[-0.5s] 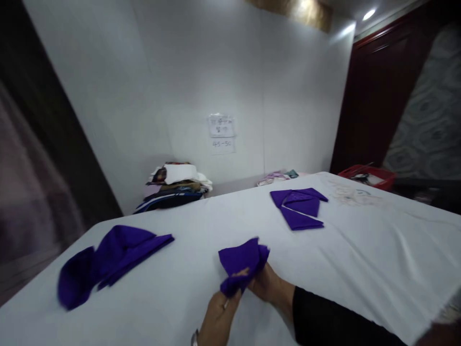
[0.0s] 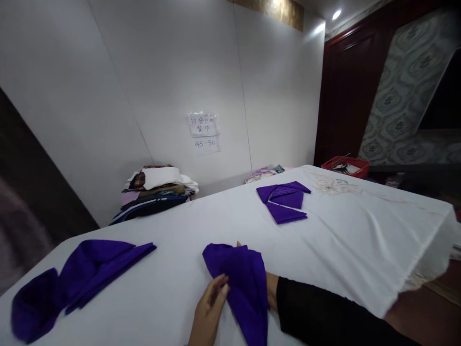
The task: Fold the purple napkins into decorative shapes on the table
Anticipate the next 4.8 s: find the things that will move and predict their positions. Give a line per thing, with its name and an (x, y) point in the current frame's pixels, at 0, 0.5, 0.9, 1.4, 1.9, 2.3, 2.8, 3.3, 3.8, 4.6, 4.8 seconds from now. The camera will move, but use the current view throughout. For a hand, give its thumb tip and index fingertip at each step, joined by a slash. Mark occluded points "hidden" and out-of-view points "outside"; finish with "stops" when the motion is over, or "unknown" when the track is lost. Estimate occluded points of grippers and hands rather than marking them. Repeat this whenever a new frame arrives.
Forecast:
purple cloth napkin: (243, 282) (246, 299) (230, 295) (222, 303) (214, 303) (225, 313) (204, 289) (217, 296) (214, 258) (183, 324) (188, 318)
left hand: (228, 287)/(227, 276) (240, 277)/(227, 262) (195, 279)/(197, 271) (230, 296)/(225, 285) (258, 300)/(255, 301) (200, 286)/(198, 293) outside (109, 341)/(113, 340) outside/(106, 339) outside outside

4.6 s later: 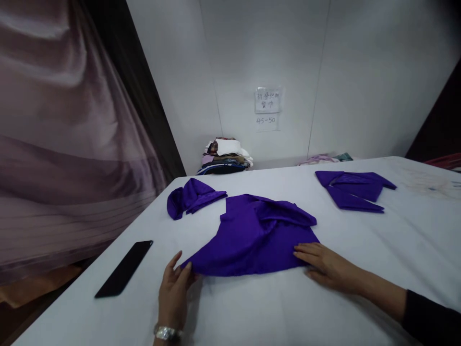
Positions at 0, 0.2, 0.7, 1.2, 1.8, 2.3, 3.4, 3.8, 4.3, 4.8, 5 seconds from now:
purple cloth napkin: (256, 237) (258, 236) (263, 226) (282, 234) (301, 159) (283, 231) (286, 227) (284, 226) (281, 228) stops
left hand: (191, 262)/(181, 252) (191, 261)/(190, 253) (194, 254)/(193, 239) (214, 228)/(211, 226) (193, 175)/(183, 170) (216, 280)/(212, 275) (239, 203)/(234, 209) (235, 204)/(233, 209) (233, 203)/(232, 206) (233, 203)/(231, 207) (232, 201)/(229, 202)
right hand: (310, 273)/(293, 255) (315, 258)/(300, 251) (329, 229)/(320, 232) (350, 226)/(335, 222) (408, 152)/(388, 139) (384, 251)/(363, 245) (335, 207)/(325, 200) (321, 201)/(316, 197) (316, 200)/(316, 195) (317, 200)/(316, 195) (316, 201)/(314, 192)

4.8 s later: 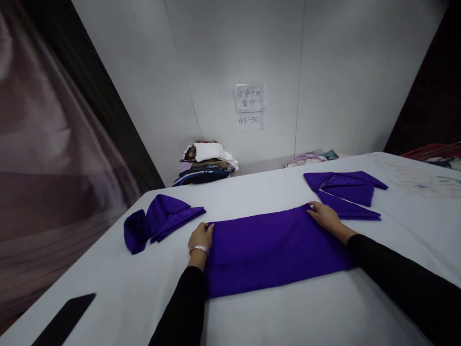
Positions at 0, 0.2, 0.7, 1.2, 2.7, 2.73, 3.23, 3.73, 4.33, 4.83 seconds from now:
purple cloth napkin: (269, 250) (268, 251) (267, 249) (266, 249) (276, 247) (277, 247) (272, 248) (274, 248) (271, 249) (259, 247)
left hand: (212, 224)/(210, 228) (209, 224)/(207, 224) (239, 264)/(230, 244) (221, 260)/(209, 245) (256, 227)/(245, 217) (251, 227)/(240, 218) (210, 232)/(204, 228) (211, 226)/(210, 230) (207, 227)/(206, 229) (239, 235)/(228, 225)
right hand: (309, 210)/(308, 204) (307, 213)/(304, 202) (307, 257)/(298, 237) (316, 251)/(312, 232) (302, 216)/(304, 206) stops

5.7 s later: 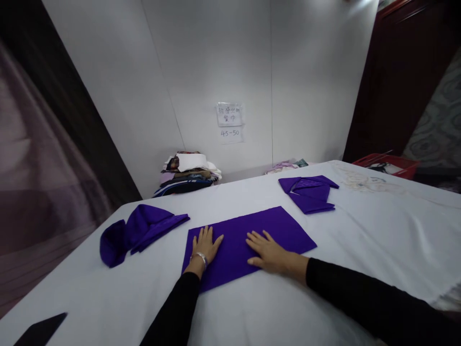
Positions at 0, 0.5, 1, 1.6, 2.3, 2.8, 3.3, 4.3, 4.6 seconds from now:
purple cloth napkin: (243, 244) (241, 247) (248, 246) (245, 244) (248, 246) (250, 244) (245, 248) (260, 243) (262, 246)
left hand: (223, 237)/(213, 229) (203, 257)/(197, 247) (235, 257)/(227, 243) (225, 235)/(219, 226) (189, 240)/(185, 234) (188, 255)/(184, 254) (188, 263)/(180, 257) (270, 228)/(263, 210) (255, 262)/(253, 247)
right hand: (252, 258)/(247, 237) (284, 246)/(280, 230) (259, 262)/(255, 240) (259, 231)/(258, 218) (281, 216)/(282, 207) (303, 231)/(298, 227) (274, 268)/(266, 247) (270, 244)/(266, 237) (278, 243)/(272, 242)

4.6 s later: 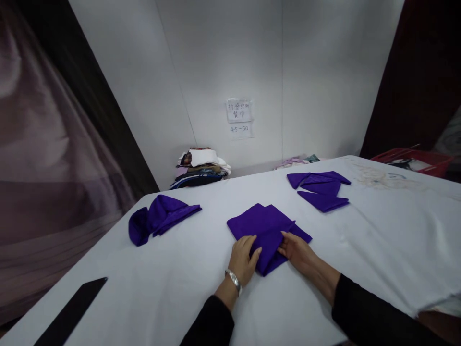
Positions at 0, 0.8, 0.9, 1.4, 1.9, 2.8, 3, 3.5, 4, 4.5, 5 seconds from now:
left hand: (259, 248)/(258, 236) (262, 271)/(267, 265) (262, 272)/(267, 266) (262, 271)/(265, 272) (264, 273)/(266, 275) (261, 273)/(265, 277) (261, 276)/(265, 278) (273, 264)/(272, 250) (275, 266)/(270, 247) stops
right hand: (282, 233)/(277, 232) (304, 232)/(300, 221) (306, 234)/(300, 224) (305, 234)/(300, 226) (307, 227)/(304, 223) (311, 242)/(302, 242) (311, 243)/(303, 243) (281, 238)/(273, 235) (240, 243)/(234, 230) (229, 227)/(228, 216) (229, 240)/(224, 226)

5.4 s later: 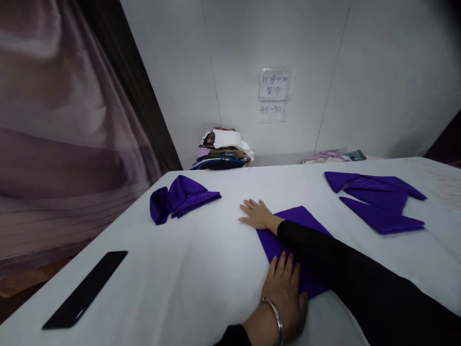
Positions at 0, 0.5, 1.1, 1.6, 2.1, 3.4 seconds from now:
purple cloth napkin: (300, 247) (297, 247) (302, 252) (267, 245) (262, 250) (263, 252)
left hand: (312, 294)/(302, 263) (310, 294)/(301, 262) (262, 220)/(257, 213) (228, 239)/(228, 237) (255, 254)/(254, 237) (261, 256)/(254, 237)
right hand: (241, 220)/(240, 206) (252, 197)/(251, 193) (328, 297)/(310, 277) (313, 268)/(296, 259) (259, 297)/(257, 255) (278, 319)/(270, 269)

